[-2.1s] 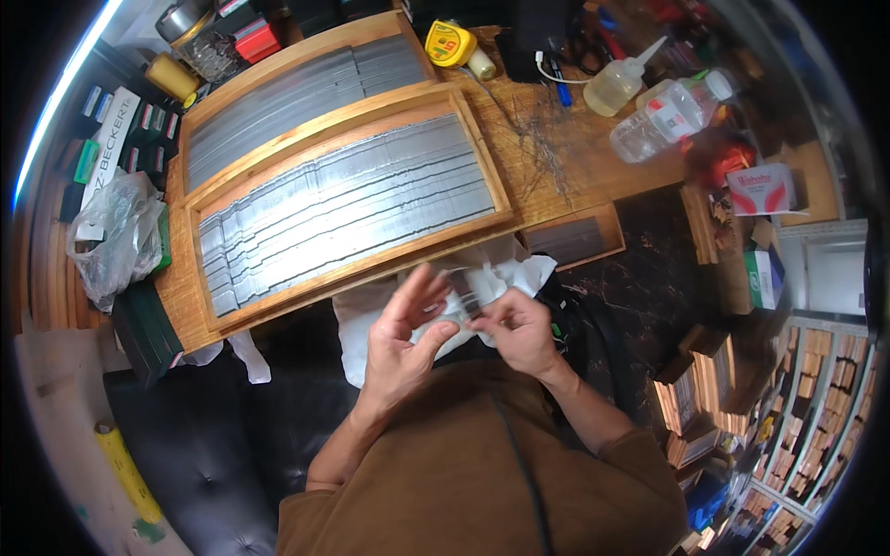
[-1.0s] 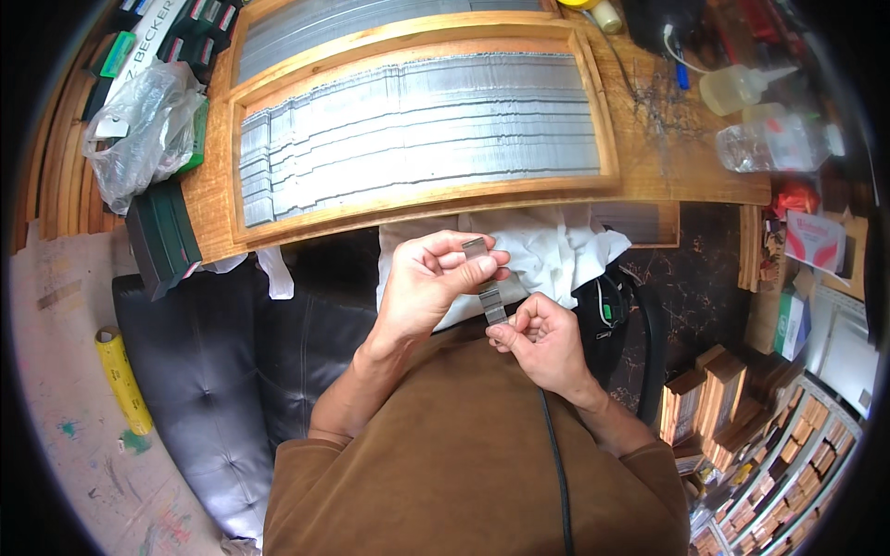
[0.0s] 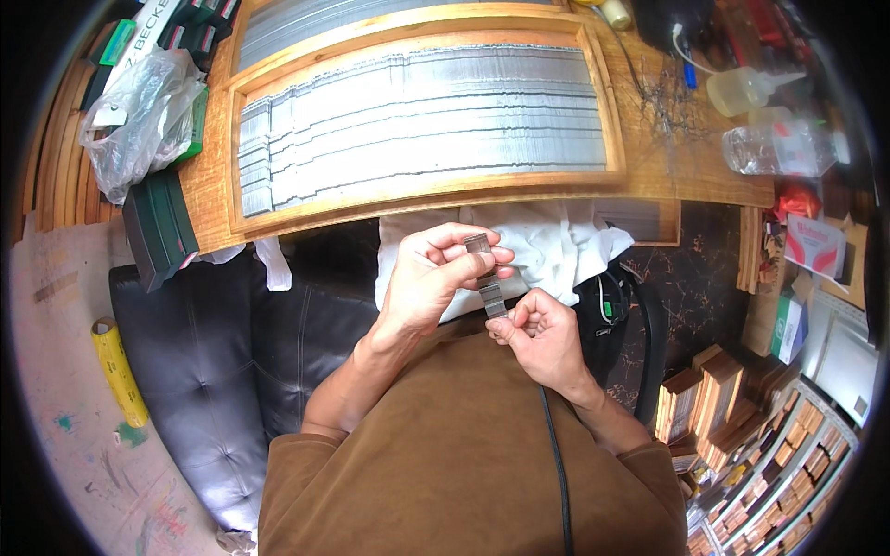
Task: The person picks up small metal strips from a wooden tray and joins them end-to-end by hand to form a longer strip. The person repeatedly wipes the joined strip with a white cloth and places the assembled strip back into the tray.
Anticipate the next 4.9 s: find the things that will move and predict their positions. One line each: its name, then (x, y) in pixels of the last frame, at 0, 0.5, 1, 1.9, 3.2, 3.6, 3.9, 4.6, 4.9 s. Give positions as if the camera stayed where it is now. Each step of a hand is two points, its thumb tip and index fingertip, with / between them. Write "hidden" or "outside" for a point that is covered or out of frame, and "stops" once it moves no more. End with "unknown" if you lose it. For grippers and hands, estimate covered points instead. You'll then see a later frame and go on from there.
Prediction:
bundle of thin metal strips: (487, 278) (479, 264) (476, 274) (470, 302) stops
left hand: (487, 248)/(493, 237) (485, 239)/(492, 240) (488, 262)/(484, 271) (481, 288)/(485, 287) (479, 289)/(485, 289) (479, 284)/(486, 288) stops
right hand: (493, 322)/(516, 325) (477, 333)/(481, 322) (493, 274)/(500, 267) (461, 271)/(455, 259) (464, 264)/(463, 256) (468, 261)/(467, 256) (468, 260)/(466, 261) (475, 260)/(472, 259) (477, 257)/(474, 259)

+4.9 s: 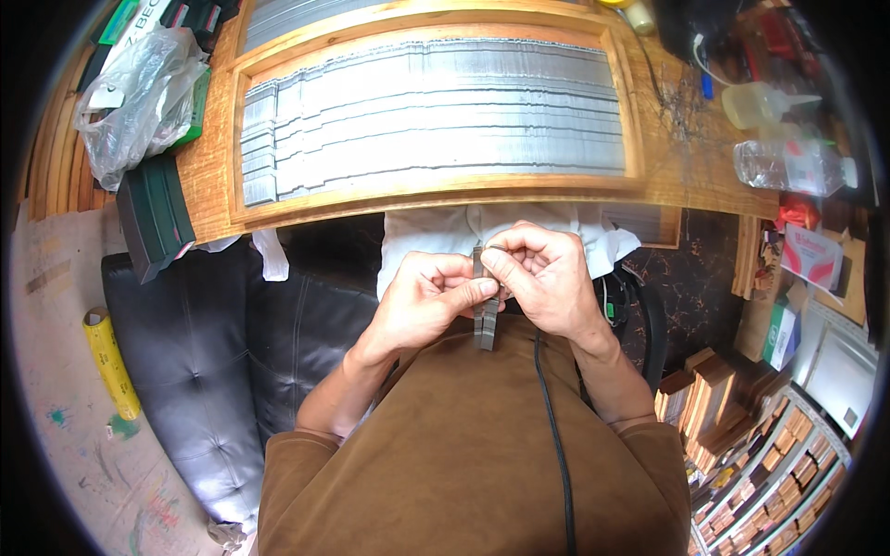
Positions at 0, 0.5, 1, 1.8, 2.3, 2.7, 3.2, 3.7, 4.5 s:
bundle of thin metal strips: (484, 300) (472, 281) (492, 297) (477, 291) (476, 298) (477, 300) (479, 299) (482, 301) (476, 286)
left hand: (497, 285)/(501, 287) (481, 263)/(490, 256) (505, 277)/(511, 279) (490, 272)/(492, 275) (485, 280)/(491, 283) (486, 282)/(492, 285) (488, 280)/(492, 285) (491, 282)/(497, 287) (484, 263)/(490, 261)
right hand: (489, 256)/(486, 258) (725, 136)/(715, 135) (496, 245)/(492, 245) (474, 254)/(467, 239) (473, 256)/(471, 244) (474, 257)/(471, 249) (477, 253)/(475, 246) (483, 252)/(478, 255) (732, 151)/(724, 143)

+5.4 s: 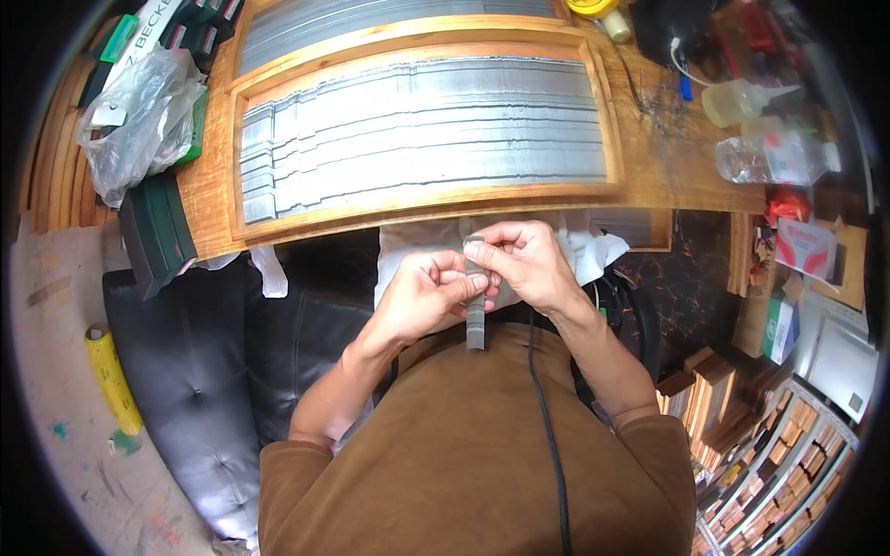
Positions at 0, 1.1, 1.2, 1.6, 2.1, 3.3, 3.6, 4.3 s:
bundle of thin metal strips: (476, 297) (471, 305) (473, 306) (469, 306) (470, 307) (473, 308) (451, 290) (486, 304)
left hand: (486, 277)/(490, 281) (475, 287)/(483, 280) (476, 288)/(485, 282) (476, 290)/(481, 291) (476, 291)/(481, 291) (477, 291)/(479, 294) (458, 275)/(464, 263) (492, 282)/(499, 278)
right hand: (470, 247)/(467, 254) (461, 267)/(457, 264) (461, 270)/(455, 264) (463, 271)/(461, 256) (463, 267)/(461, 260) (470, 264)/(469, 264) (636, 173)/(629, 171) (483, 263)/(480, 259)

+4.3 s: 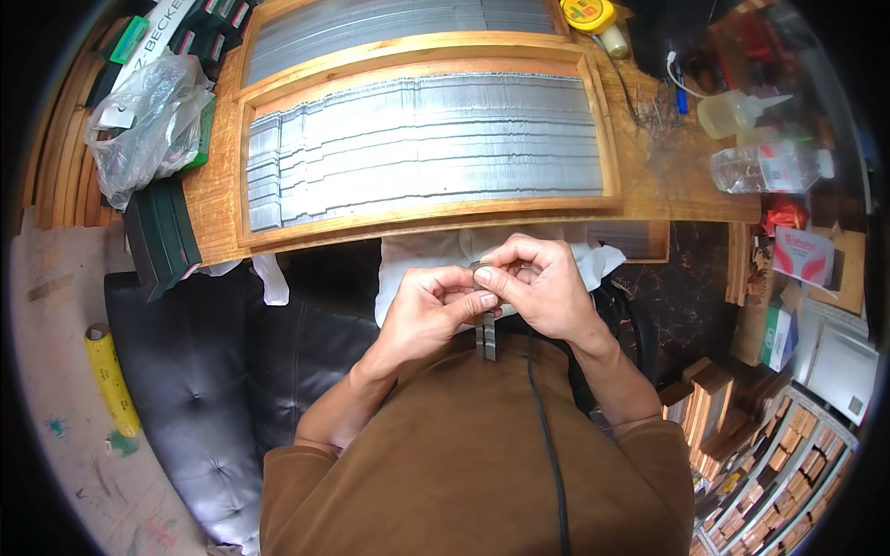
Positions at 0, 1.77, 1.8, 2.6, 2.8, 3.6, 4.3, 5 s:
bundle of thin metal strips: (485, 314) (469, 320) (469, 320) (467, 317) (468, 318) (466, 317) (467, 315) (474, 302)
left hand: (492, 293)/(498, 289) (479, 303)/(486, 298) (479, 303)/(486, 297) (475, 303)/(484, 296) (475, 305)/(483, 297) (475, 303)/(482, 300) (473, 299)/(474, 307) (482, 284)/(486, 279)
right hand: (483, 274)/(480, 270) (459, 284)/(451, 277) (459, 283)/(452, 278) (456, 280)/(450, 276) (456, 280)/(450, 275) (463, 275)/(463, 269) (466, 271)/(464, 269) (618, 192)/(612, 183)

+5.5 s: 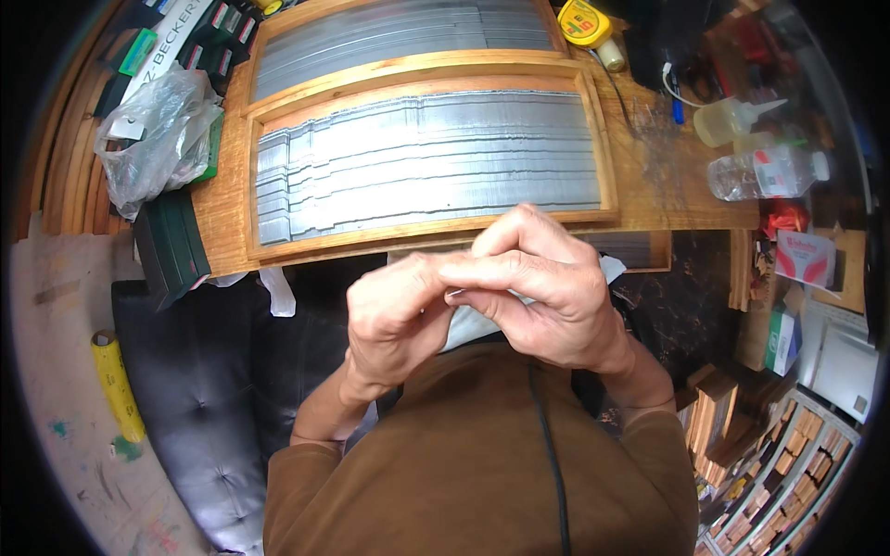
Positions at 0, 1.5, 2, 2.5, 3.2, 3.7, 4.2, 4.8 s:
bundle of thin metal strips: hidden (466, 327) (468, 325) (471, 322) (463, 308) (479, 323) (474, 324) (469, 325)
left hand: (452, 280)/(475, 262) (476, 312)/(482, 308) (474, 310)/(480, 308) (478, 307)/(484, 305) (469, 294)/(476, 283) (486, 307)/(490, 298) (465, 254)/(467, 234) (478, 312)/(483, 307)
right hand: (460, 290)/(451, 273) (459, 285)/(456, 279) (463, 282)/(460, 278) (467, 279)/(464, 281) (703, 150)/(693, 148) (478, 283)/(474, 278) (453, 250)/(451, 234) (460, 291)/(458, 282)

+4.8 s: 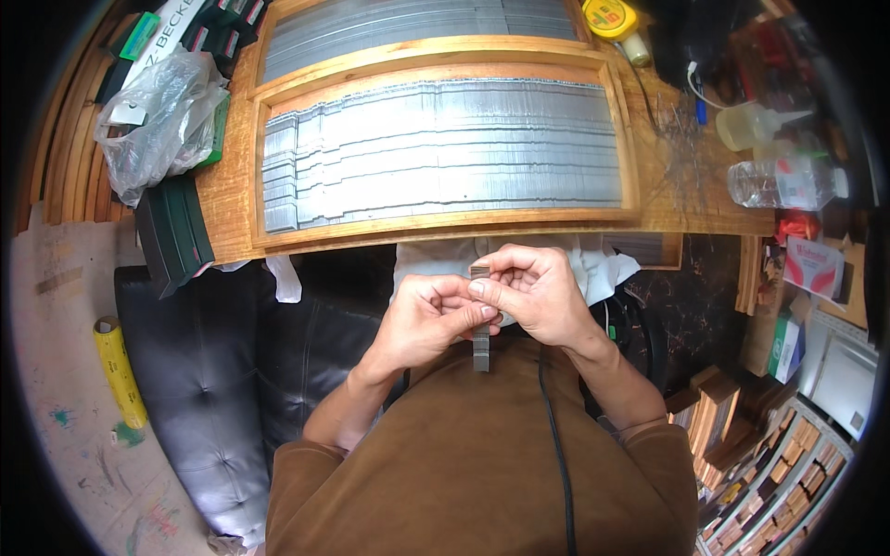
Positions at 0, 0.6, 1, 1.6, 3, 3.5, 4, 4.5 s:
bundle of thin metal strips: (481, 320) (473, 298) (474, 300) (478, 321) hidden outside (508, 15) (503, 10)
left hand: (491, 306)/(496, 302) (485, 278)/(487, 280) (484, 275)/(486, 275) (488, 298)/(492, 298) (510, 288)/(501, 223) (560, 144)/(538, 60) (568, 83)/(535, 37) (566, 75)/(535, 33)
right hand: (474, 285)/(471, 275) (470, 258)/(466, 266) (472, 253)/(465, 264) (476, 276)/(465, 275) (503, 268)/(486, 258) outside outside outside/(517, 9)

